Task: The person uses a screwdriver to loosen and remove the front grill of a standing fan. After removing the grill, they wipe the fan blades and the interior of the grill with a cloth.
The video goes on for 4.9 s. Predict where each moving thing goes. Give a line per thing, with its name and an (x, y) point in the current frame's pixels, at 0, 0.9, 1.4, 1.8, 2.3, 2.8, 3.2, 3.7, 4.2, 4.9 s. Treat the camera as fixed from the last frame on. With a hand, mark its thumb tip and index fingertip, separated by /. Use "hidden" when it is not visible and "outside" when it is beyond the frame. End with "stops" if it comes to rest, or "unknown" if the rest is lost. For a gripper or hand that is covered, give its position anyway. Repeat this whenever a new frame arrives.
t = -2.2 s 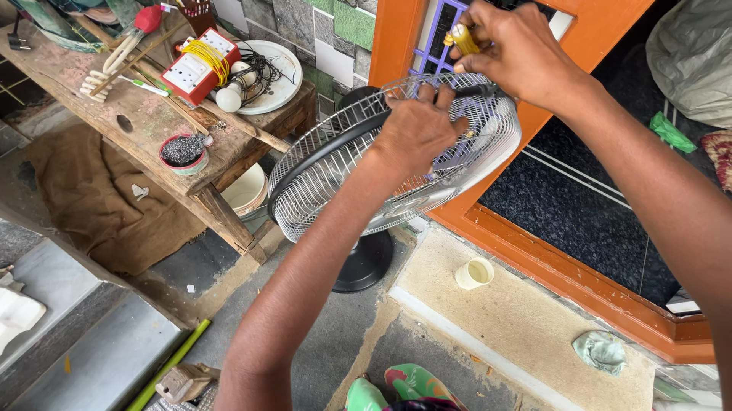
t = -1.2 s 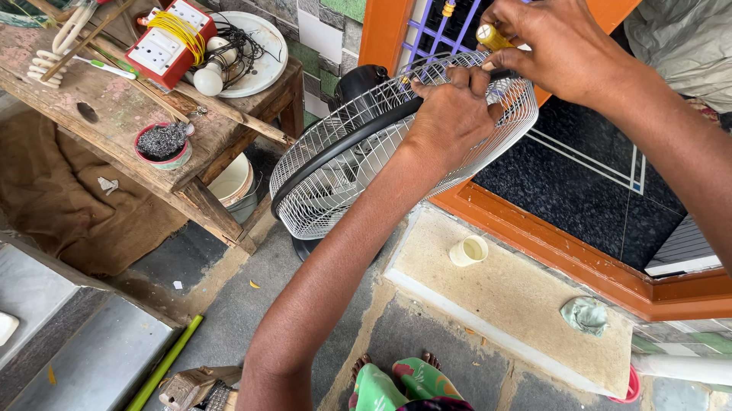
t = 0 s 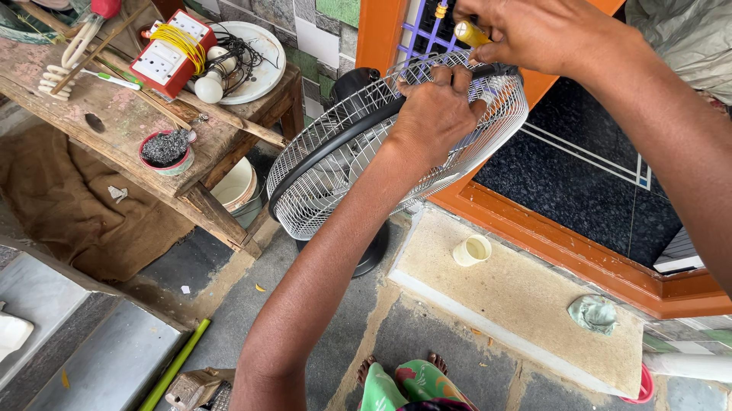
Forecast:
left hand: (437, 134)/(469, 100) (436, 135)/(469, 97) (434, 138)/(473, 100) (434, 151)/(470, 100) stops
right hand: (478, 58)/(470, 24) (483, 59)/(473, 35) (482, 47)/(450, 26) (480, 50)/(472, 35) (473, 50)/(470, 19) (492, 38)/(495, 28) (478, 59)/(484, 33) (489, 48)/(488, 40) (477, 55)/(484, 26) (473, 53)/(470, 33)

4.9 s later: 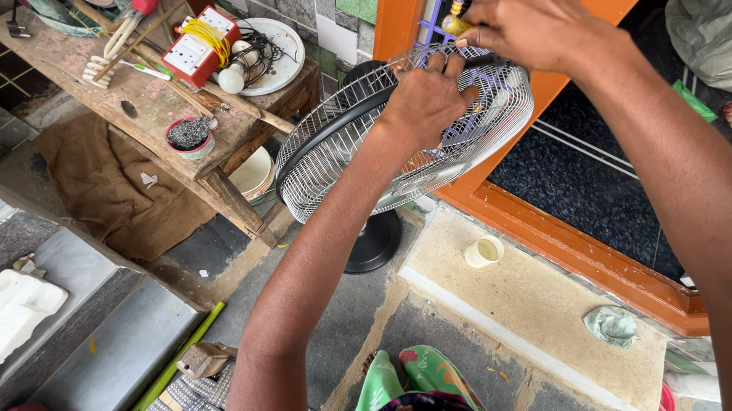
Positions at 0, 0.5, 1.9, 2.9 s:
right hand: (469, 44)/(468, 26) (461, 40)/(459, 12) (459, 35)/(462, 19) (452, 42)/(457, 31)

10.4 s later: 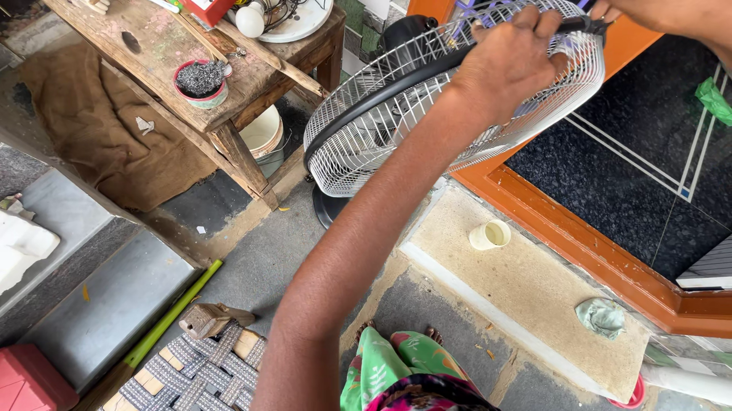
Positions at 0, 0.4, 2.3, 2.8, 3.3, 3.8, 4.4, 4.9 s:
yellow-handled screwdriver: hidden hidden hidden outside outside (571, 6) (571, 1) outside
standing fan with wire grill: (446, 103) (443, 101) (466, 98) (464, 98) (457, 97) stops
left hand: (506, 79)/(557, 50) (507, 75)/(562, 50) (510, 86)/(561, 54) (501, 97)/(555, 58) (504, 89)/(553, 53) (507, 93)/(556, 54) stops

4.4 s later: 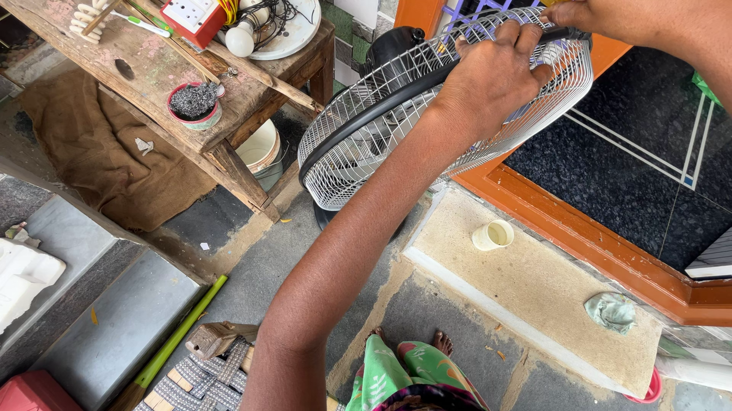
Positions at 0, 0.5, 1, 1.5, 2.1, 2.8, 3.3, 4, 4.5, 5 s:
yellow-handled screwdriver: (551, 9) (542, 3) (555, 0) outside outside outside outside outside outside (579, 7)
left hand: (492, 103)/(540, 64) (494, 107)/(543, 64) (496, 96)/(541, 67) (486, 109)/(538, 66) (483, 113)/(537, 65) (485, 114)/(537, 68) (482, 115)/(530, 67) (482, 113)/(533, 65) (482, 121)/(529, 68) (478, 118)/(534, 65)
right hand: (556, 16)/(567, 9) (542, 23)/(564, 8) unknown

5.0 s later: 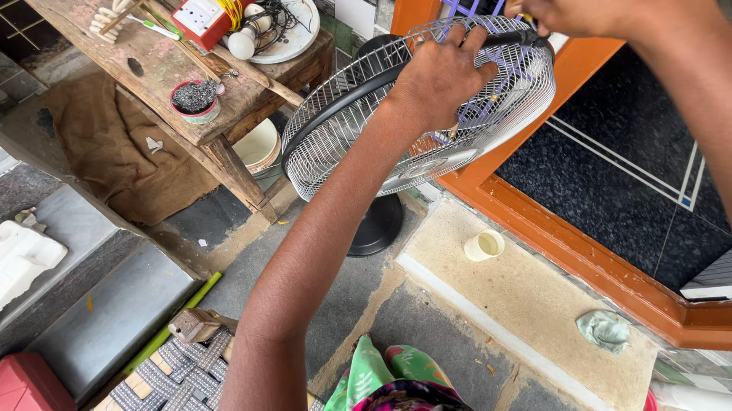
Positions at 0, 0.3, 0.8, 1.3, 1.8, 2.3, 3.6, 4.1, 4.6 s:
yellow-handled screwdriver: (528, 17) (482, 12) (479, 13) outside (504, 2) (470, 5) (484, 16) (504, 3) (504, 10)
right hand: (520, 3)/(522, 10) (495, 34)/(499, 15) (489, 35)/(489, 4) (516, 11)/(515, 11) (509, 16)/(517, 10) (484, 19)/(488, 1) (495, 34)/(499, 13) (497, 20)/(509, 7) (519, 28)/(520, 12)

